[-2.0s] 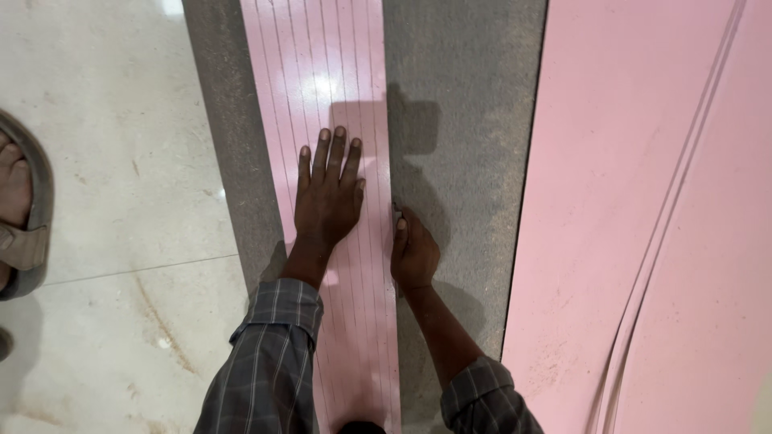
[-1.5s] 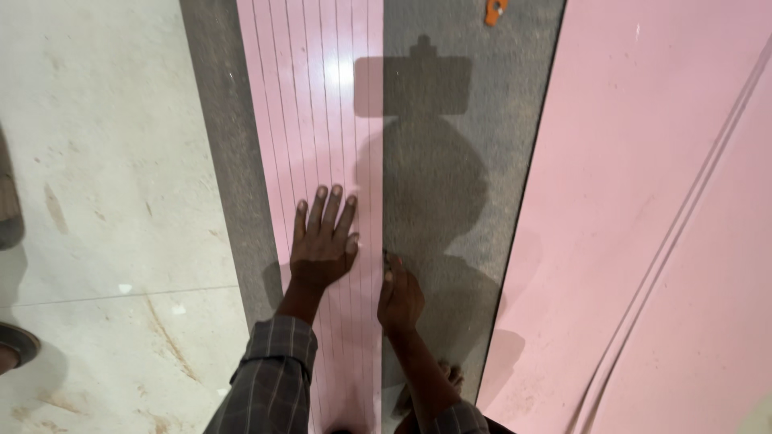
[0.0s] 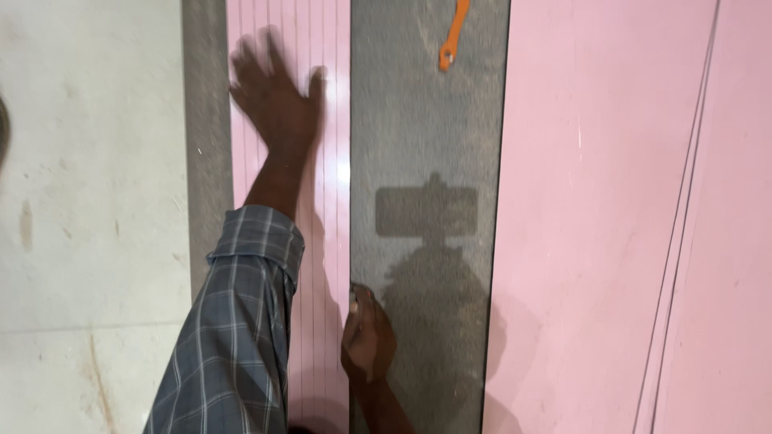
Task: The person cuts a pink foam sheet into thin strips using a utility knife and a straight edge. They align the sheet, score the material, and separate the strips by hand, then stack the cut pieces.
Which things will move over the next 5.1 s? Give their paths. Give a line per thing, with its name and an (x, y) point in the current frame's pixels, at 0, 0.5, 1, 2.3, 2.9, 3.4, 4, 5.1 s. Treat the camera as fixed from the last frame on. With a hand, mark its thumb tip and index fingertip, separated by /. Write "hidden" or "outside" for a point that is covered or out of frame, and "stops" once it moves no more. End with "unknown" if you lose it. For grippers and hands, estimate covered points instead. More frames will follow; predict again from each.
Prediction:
long pink strip with ruled lines: (296, 199) (288, 141) (292, 145) (315, 234) stops
small dark metal edge-trimming tool: (353, 300) (354, 297) (355, 299) (354, 293) (352, 338) (364, 140) (362, 229) (380, 98)
left hand: (320, 74)/(263, 34) (249, 67)/(233, 66) (251, 69)/(236, 64) (314, 124)/(277, 87) (324, 204)/(307, 165) (323, 202)/(301, 162) (324, 206)/(305, 166) (316, 193)/(304, 157)
right hand: (356, 303)/(359, 287) (359, 304)/(361, 293) (360, 305)/(363, 291) (355, 299)/(362, 287) (353, 343)/(359, 327) (363, 80)/(368, 96) (365, 196)/(368, 191) unknown

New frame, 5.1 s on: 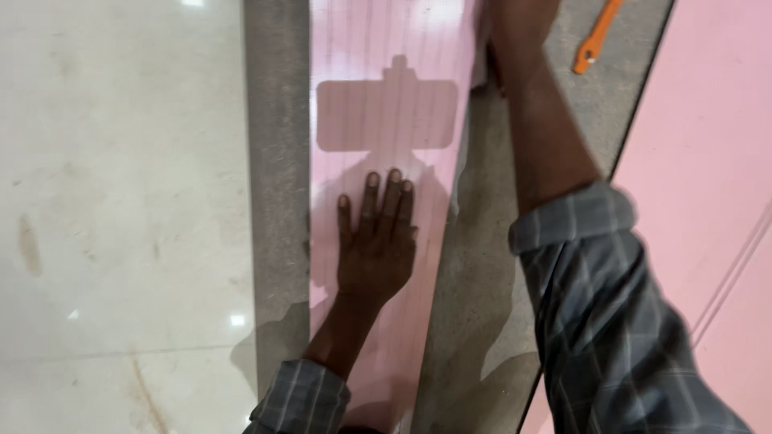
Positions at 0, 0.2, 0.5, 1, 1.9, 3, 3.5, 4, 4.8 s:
small dark metal edge-trimming tool: (478, 90) (484, 58) (446, 270) (439, 316) (447, 253) hidden outside outside outside
left hand: (412, 223)/(403, 181) (411, 224)/(405, 183) (409, 224)/(403, 187) (412, 230)/(405, 190) (413, 227)/(406, 183) (410, 224)/(406, 185) (411, 65)/(408, 11) (421, 50)/outside (422, 49)/outside

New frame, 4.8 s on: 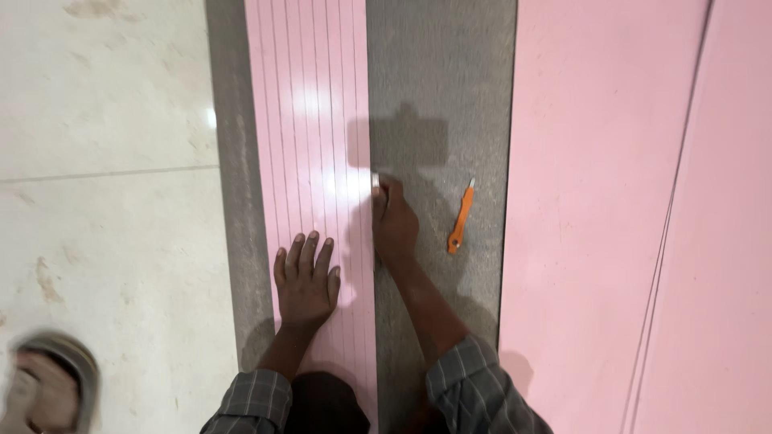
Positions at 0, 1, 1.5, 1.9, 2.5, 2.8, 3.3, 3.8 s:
long pink strip with ruled lines: (318, 199) (316, 200) (318, 203) (315, 209) (316, 218) (317, 210) (316, 190) (313, 177)
small dark metal edge-trimming tool: (376, 193) (373, 135) (379, 162) (373, 313) (379, 307) (381, 199) (376, 228) (374, 241)
left hand: (333, 262)/(322, 232) (298, 136)/(250, 136) (302, 140)/(251, 136) (299, 136)/(248, 132) (294, 137)/(251, 134) (297, 134)/(253, 129) (298, 134)/(247, 132) (298, 132)/(247, 131)
right hand: (375, 190)/(380, 179) (377, 102)/(378, 101) (381, 131)/(385, 150) (376, 295)/(382, 279) (380, 278)/(387, 258) (386, 171)/(388, 174) (376, 194)/(380, 191) (377, 226)/(380, 216)

